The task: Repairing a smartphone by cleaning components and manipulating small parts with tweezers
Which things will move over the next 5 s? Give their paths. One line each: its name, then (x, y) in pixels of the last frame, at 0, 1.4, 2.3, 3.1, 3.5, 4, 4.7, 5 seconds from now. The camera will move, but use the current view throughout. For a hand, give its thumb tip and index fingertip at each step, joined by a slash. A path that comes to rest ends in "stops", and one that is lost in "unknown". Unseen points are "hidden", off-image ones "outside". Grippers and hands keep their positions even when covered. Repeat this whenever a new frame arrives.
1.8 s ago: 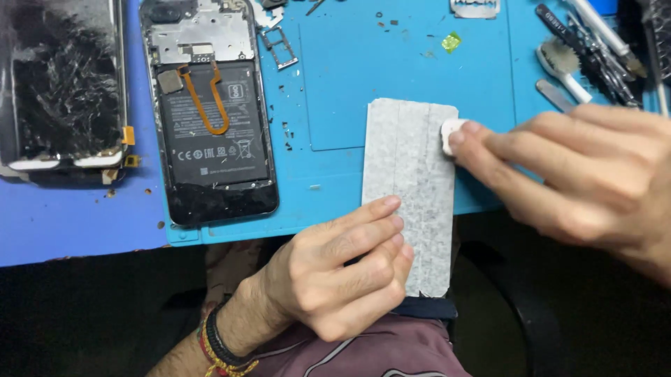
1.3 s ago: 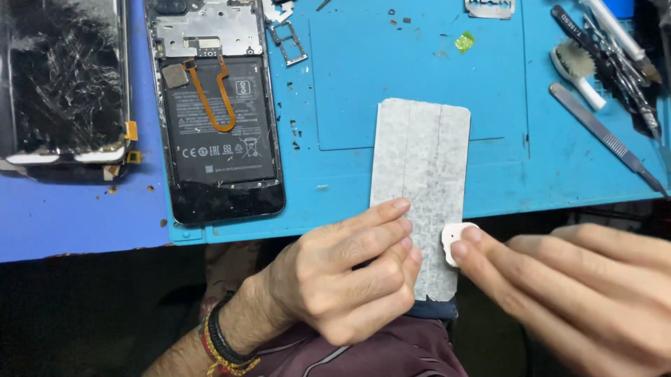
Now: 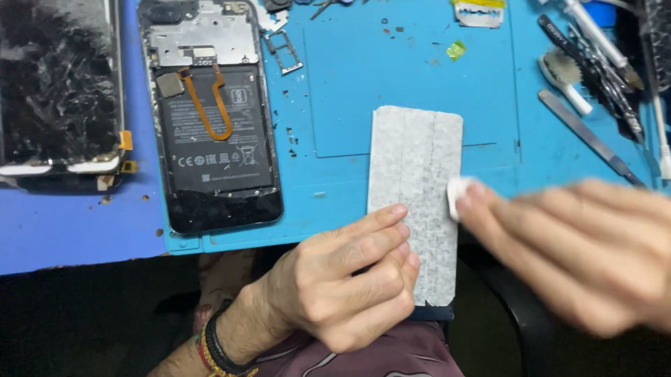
phone panel covered in white tape: (414, 205) (408, 209) (407, 220) (406, 221) (404, 224) stops
small white camera cutout plate: (461, 199) (415, 243) (405, 160) (402, 242) (397, 205) (400, 173) (396, 218) (401, 188)
left hand: (421, 258)/(395, 281) (411, 274)/(392, 290) (406, 277)/(383, 302) (394, 298)/(374, 311) (399, 298)/(382, 307) (396, 299)/(381, 309) (393, 306)/(376, 313) (398, 302)/(381, 311)
right hand: (498, 253)/(465, 197) (466, 310)/(418, 245) (418, 171)/(403, 157) (451, 300)/(409, 247) (441, 241)/(400, 197) (432, 206)/(402, 170) (431, 254)/(403, 216) (439, 222)/(403, 186)

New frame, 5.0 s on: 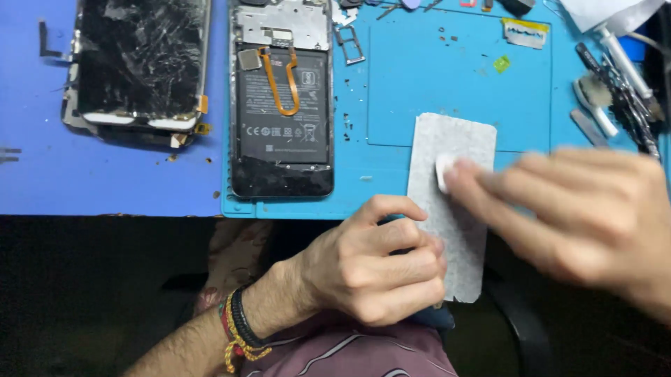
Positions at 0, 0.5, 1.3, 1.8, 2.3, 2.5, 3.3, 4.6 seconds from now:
small white camera cutout plate: (449, 173) (447, 182) (440, 165) (434, 206) (455, 131) (460, 130) (418, 228) (409, 232)
left hand: (443, 272)/(417, 285) (448, 271)/(427, 281) (445, 270)/(424, 283) (442, 273)/(408, 290) (452, 268)/(422, 289) (440, 276)/(443, 270) (403, 275)/(388, 275) (403, 268)/(374, 282)
right hand: (483, 206)/(450, 172) (499, 221)/(452, 179) (471, 195)/(445, 165) (484, 242)/(443, 205) (481, 135)/(466, 133) (474, 131)/(472, 134) (464, 263)/(424, 226) (455, 272)/(417, 231)

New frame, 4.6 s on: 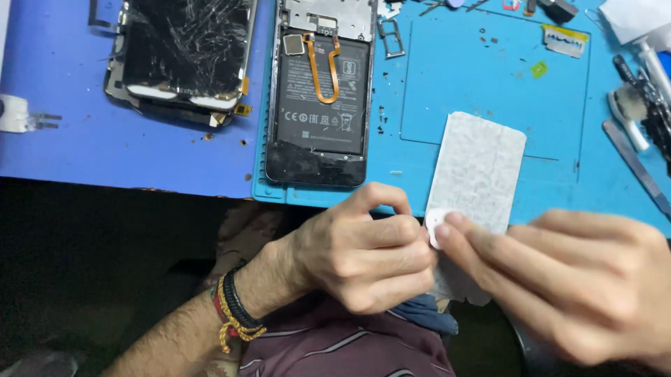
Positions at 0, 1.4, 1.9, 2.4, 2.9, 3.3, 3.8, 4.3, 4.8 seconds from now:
phone panel covered in white tape: (472, 207) (479, 209) (480, 211) (483, 210) (484, 212) (481, 211) (484, 213) stops
small white camera cutout plate: (439, 227) (445, 223) (474, 131) (445, 230) (494, 138) (485, 205) (501, 176) (503, 210) (513, 205)
left hand: (436, 261)/(399, 275) (439, 265)/(413, 269) (452, 253)/(419, 267) (443, 262)/(415, 272) (454, 253)/(425, 265) (455, 252)/(421, 267) (455, 251)/(425, 264) (453, 259)/(434, 264) (454, 259)/(438, 260)
right hand: (485, 270)/(448, 226) (499, 263)/(452, 225) (494, 143)/(474, 133) (488, 267)/(449, 233) (518, 155)/(494, 143) (515, 236)/(485, 205) (535, 210)/(500, 174) (539, 249)/(500, 209) (564, 250)/(516, 204)

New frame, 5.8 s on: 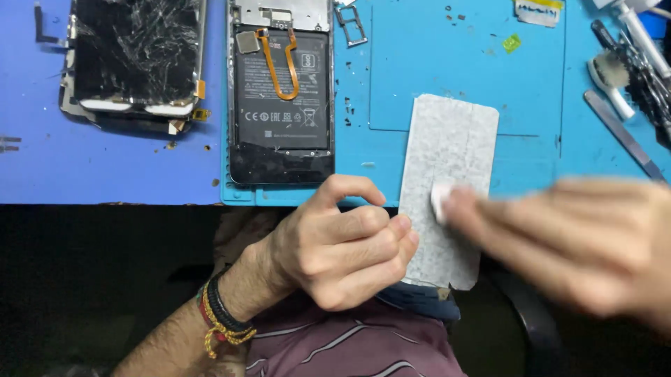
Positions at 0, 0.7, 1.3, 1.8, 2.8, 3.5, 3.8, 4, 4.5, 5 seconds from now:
phone panel covered in white tape: (447, 192) (482, 226) (554, 236) (534, 185) (483, 155) (483, 154) (488, 179) (490, 195) (483, 200) (477, 190)
small white camera cutout plate: (443, 202) (553, 127) (553, 136) stops
left hand: (416, 241)/(397, 251) (430, 260)/(435, 257) (484, 177)/(461, 44) (546, 194)/(549, 124) (522, 81)/(508, 67) (529, 104)/(516, 79) (540, 113)/(531, 99) (541, 123)/(527, 101) (532, 132)/(520, 106) (521, 127)/(511, 107)
right hand: (502, 254)/(448, 199) (618, 144)/(584, 125) outside/(658, 265) (523, 261)/(502, 262) (523, 184)/(514, 177) (503, 187)/(511, 188) (564, 128)/(561, 112) (572, 18)/outside (535, 28)/(543, 5) (544, 26)/(552, 10)

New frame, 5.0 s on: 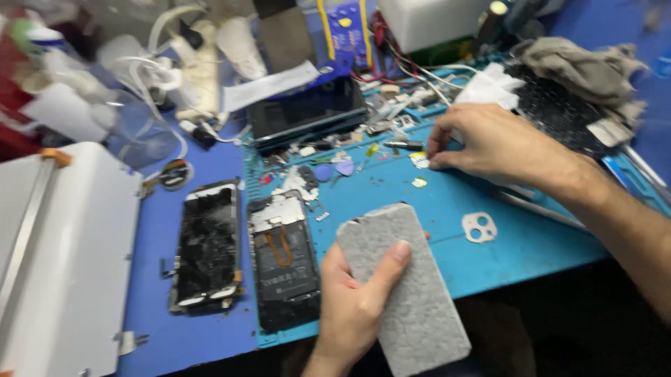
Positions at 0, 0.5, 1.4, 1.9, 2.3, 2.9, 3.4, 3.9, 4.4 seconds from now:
metal scalpel: (545, 213) (556, 215) (557, 178) (544, 202) (531, 283) outside (552, 229) stops
left hand: (407, 246)/(410, 230) (417, 247)/(398, 215) (412, 248)/(400, 216) (418, 251)/(405, 223) (440, 264)/(405, 215) (441, 265)/(397, 224) (422, 250)/(388, 191) (431, 264)/(398, 200) (430, 265)/(398, 209)
right hand: (434, 166)/(434, 156) (561, 220)/(573, 204) (568, 161)/(578, 152) (558, 182)/(575, 167) (561, 301)/(560, 363) outside (505, 201)/(509, 190) (451, 233)/(461, 228) (574, 212)/(596, 231)

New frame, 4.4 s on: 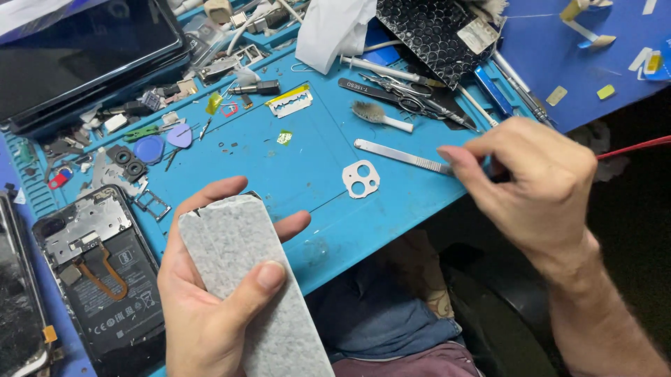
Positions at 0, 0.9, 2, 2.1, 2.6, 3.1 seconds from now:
left hand: (280, 263)/(242, 186) (278, 262)/(242, 195) (283, 266)/(244, 198) stops
right hand: (442, 143)/(464, 160) (563, 116)/(561, 100) (460, 82)/(476, 39) (445, 88)/(460, 35) (559, 116)/(559, 115) (558, 152)/(558, 125)

